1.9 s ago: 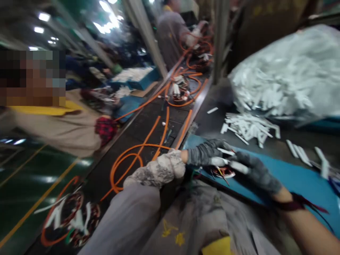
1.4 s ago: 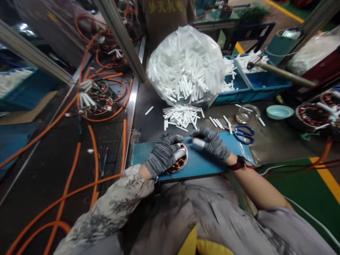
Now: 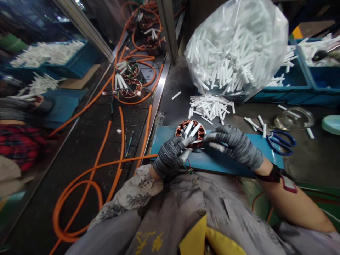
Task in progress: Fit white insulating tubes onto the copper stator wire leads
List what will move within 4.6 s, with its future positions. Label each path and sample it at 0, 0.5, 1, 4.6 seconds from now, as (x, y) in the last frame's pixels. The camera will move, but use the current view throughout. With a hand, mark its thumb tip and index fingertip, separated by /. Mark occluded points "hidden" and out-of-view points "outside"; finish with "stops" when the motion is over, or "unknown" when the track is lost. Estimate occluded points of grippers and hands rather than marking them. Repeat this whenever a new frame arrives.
copper-wound stator with orange cable: (190, 135) (193, 137) (192, 138) (42, 195)
left hand: (188, 148)/(193, 138) (197, 152)/(196, 143) (195, 152)/(196, 145) unknown
right hand: (210, 142)/(203, 139) (205, 142)/(215, 158) (204, 151)/(201, 154) (190, 159)/(187, 144)

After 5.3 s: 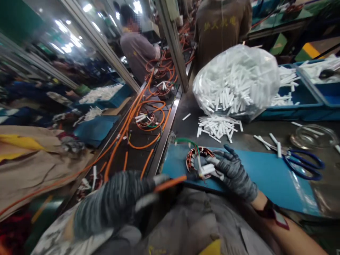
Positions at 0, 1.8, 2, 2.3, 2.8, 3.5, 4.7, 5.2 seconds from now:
copper-wound stator with orange cable: (200, 163) (204, 165) (210, 164) (205, 165) (206, 162) (206, 164) (200, 149) (197, 149)
left hand: (155, 176)/(155, 165) (206, 161)/(198, 165) (209, 162)/(201, 159) (210, 160)/(212, 144) (205, 163)/(208, 158) (207, 167)/(207, 165) (210, 161)/(207, 144) (210, 164)/(211, 148)
right hand: (212, 169)/(205, 160) (202, 164)/(201, 160) (212, 162)/(207, 150) (226, 159)/(221, 152) (212, 167)/(206, 161) (209, 166)/(207, 160) (228, 156)/(223, 152) (224, 154)/(215, 152)

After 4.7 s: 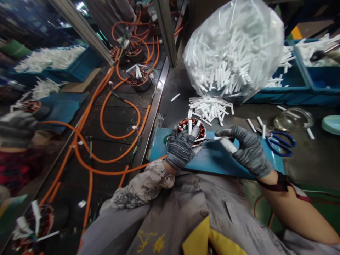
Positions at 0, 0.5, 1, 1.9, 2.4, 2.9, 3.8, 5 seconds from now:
copper-wound stator with orange cable: (192, 133) (189, 133) (189, 139) (187, 140) (102, 142) (71, 162) stops
copper-wound stator with orange cable: (140, 77) (140, 77) (140, 77) (140, 77) (140, 77) (140, 77) (134, 116) (183, 142)
left hand: (200, 145)/(197, 128) (199, 147)/(201, 131) (201, 151)/(204, 136) (197, 155)/(202, 137) (120, 134)/(106, 126) (127, 112)/(114, 99) (133, 111)/(131, 114) (161, 133)/(163, 125)
right hand: (221, 139)/(216, 136) (216, 138)/(206, 136) (209, 147)/(213, 159) unknown

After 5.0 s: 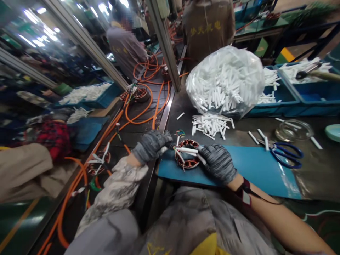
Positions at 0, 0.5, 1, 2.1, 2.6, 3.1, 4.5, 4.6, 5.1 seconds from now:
copper-wound stator with orange cable: (188, 154) (187, 159) (192, 158) (193, 158) (193, 158) (194, 159) (189, 150) stops
left hand: (169, 147)/(171, 141) (196, 153)/(196, 147) (193, 155)/(194, 158) (196, 158)/(193, 158) (198, 154)/(191, 151) (191, 159)/(197, 154) (187, 167)/(190, 145) (189, 166)/(190, 144) (194, 171)/(192, 146)
right hand: (198, 154)/(198, 149) (198, 154)/(197, 149) (207, 160)/(198, 146) (195, 158)/(191, 151) (216, 160)/(209, 154) (197, 162)/(190, 155) (191, 171)/(193, 162) (188, 168)/(193, 161) (191, 174)/(197, 176)

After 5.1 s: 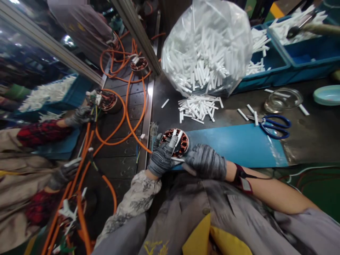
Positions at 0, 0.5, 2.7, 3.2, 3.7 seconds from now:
copper-wound stator with orange cable: (175, 144) (176, 138) hidden (68, 196) (68, 196)
left hand: (185, 159)/(179, 135) (193, 148)/(178, 127) unknown
right hand: (182, 164)/(189, 164) (196, 122)/(199, 123) (207, 144)/(205, 145) (209, 145)/(205, 145) (210, 148)/(206, 147)

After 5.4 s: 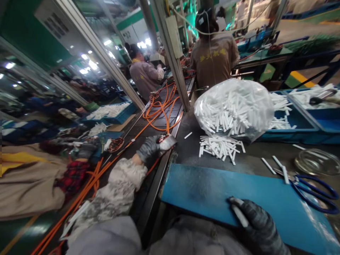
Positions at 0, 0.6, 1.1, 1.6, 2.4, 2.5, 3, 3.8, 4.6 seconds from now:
copper-wound stator with orange cable: (167, 143) (201, 194) (208, 175) (205, 172) (208, 175) (208, 174) (207, 171) (206, 166) (209, 168)
left hand: (171, 142)/(169, 140) (190, 166)/(200, 159) (176, 175)/(175, 166) (206, 164)/(207, 160) (206, 175)/(204, 179) (206, 173)/(204, 176) (209, 175)/(204, 175) (215, 161)/(213, 152) (207, 168)/(210, 166)
right hand: (238, 207)/(229, 200) (199, 203)/(197, 191) (215, 187)/(210, 174) (215, 174)/(207, 168) (217, 185)/(207, 178) (211, 180)/(205, 175) (206, 175)/(203, 171) (229, 181)/(224, 173) (208, 176)/(206, 173)

